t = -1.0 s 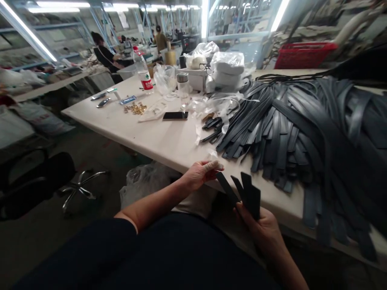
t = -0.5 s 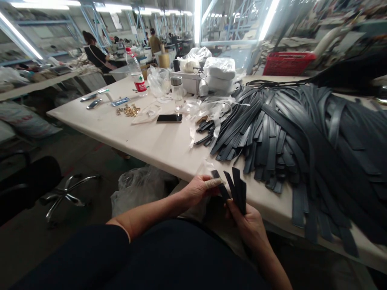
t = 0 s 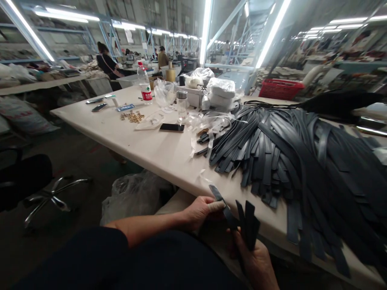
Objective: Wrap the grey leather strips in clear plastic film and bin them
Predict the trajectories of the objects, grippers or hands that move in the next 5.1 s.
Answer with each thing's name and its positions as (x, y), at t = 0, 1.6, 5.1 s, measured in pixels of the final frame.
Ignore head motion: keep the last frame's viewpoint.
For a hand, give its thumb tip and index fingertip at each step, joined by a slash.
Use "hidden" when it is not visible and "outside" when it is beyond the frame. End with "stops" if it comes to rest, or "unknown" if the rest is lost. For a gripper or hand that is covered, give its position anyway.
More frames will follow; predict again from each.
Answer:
bunch of grey leather strips: (249, 227) (252, 261) hidden
grey leather strip: (225, 208) (219, 223) (194, 187)
clear plastic sleeve: (207, 182) (204, 181) (181, 165)
left hand: (225, 204)/(224, 209) (225, 219)/(224, 222) (194, 178)/(196, 183)
right hand: (234, 234)/(229, 237) (232, 260)/(227, 263) unknown

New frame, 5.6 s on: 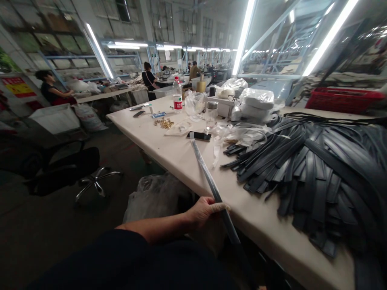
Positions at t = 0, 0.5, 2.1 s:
grey leather strip: (223, 211) (241, 239) (216, 256)
clear plastic sleeve: (207, 176) (218, 190) (216, 256)
left hand: (229, 206)/(229, 210) (246, 227)/(246, 233) (243, 190)/(250, 192)

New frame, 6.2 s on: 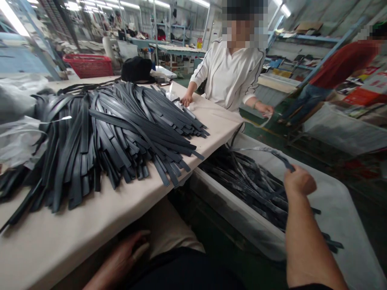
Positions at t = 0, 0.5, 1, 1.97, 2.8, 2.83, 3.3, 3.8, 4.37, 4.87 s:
bunch of grey leather strips: hidden hidden hidden hidden hidden hidden hidden (200, 183) (113, 228) (118, 220)
grey leather strip: (279, 156) (257, 170) (258, 171) hidden hidden hidden hidden hidden hidden hidden
clear plastic sleeve: (272, 151) (255, 169) (256, 170) hidden hidden hidden hidden hidden hidden hidden
grey leather strip: hidden hidden hidden hidden hidden hidden hidden hidden (83, 247) (98, 235)
left hand: (146, 245)/(150, 235) (145, 244)/(148, 234) (145, 243)/(148, 234) (144, 242)/(147, 234) (145, 241)/(149, 233) (145, 242)/(149, 233) (147, 242)/(151, 232) (146, 237)/(151, 222) (68, 258)/(95, 241) outside
right hand: (287, 168)/(290, 167) (248, 175)/(252, 176) (248, 174)/(252, 177) (239, 176)/(242, 175) unknown

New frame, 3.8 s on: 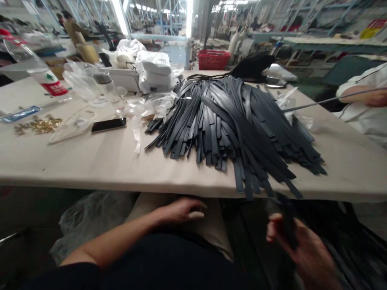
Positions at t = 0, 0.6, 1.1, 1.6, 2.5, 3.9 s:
bunch of grey leather strips: (288, 224) (190, 192) (194, 189) (198, 187) (152, 158) (155, 157)
grey leather strip: hidden (174, 189) (180, 188) (187, 187) (142, 162) (146, 160)
clear plastic sleeve: (137, 138) (137, 138) (137, 138) (140, 149) (153, 188) (154, 188)
left hand: (203, 218)/(208, 210) (173, 190)/(181, 191) (137, 149)/(132, 147) (138, 163)/(136, 169) (145, 199)/(146, 191) (160, 200)/(166, 205)
right hand: (296, 220)/(272, 220) (180, 197)/(184, 209) unknown

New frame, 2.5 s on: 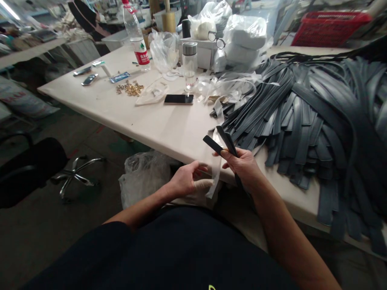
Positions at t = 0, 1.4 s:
left hand: (214, 182)/(209, 173) (230, 190)/(229, 195)

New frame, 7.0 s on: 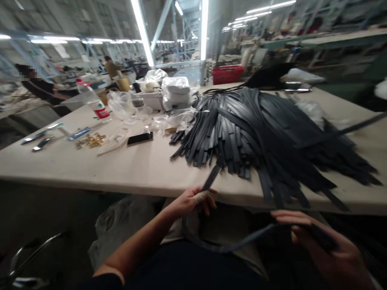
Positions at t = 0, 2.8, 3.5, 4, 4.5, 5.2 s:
bunch of grey leather strips: (322, 238) (266, 224) hidden hidden hidden (193, 175)
clear plastic sleeve: hidden hidden hidden (162, 124) (166, 127) (184, 180)
left hand: (210, 192)/(217, 194) (245, 226)/(246, 212) (199, 175)/(209, 181) (170, 134)/(166, 130) (167, 129)/(166, 135) (188, 197)/(182, 202)
right hand: (288, 233)/(280, 228) (244, 225)/(245, 237) unknown

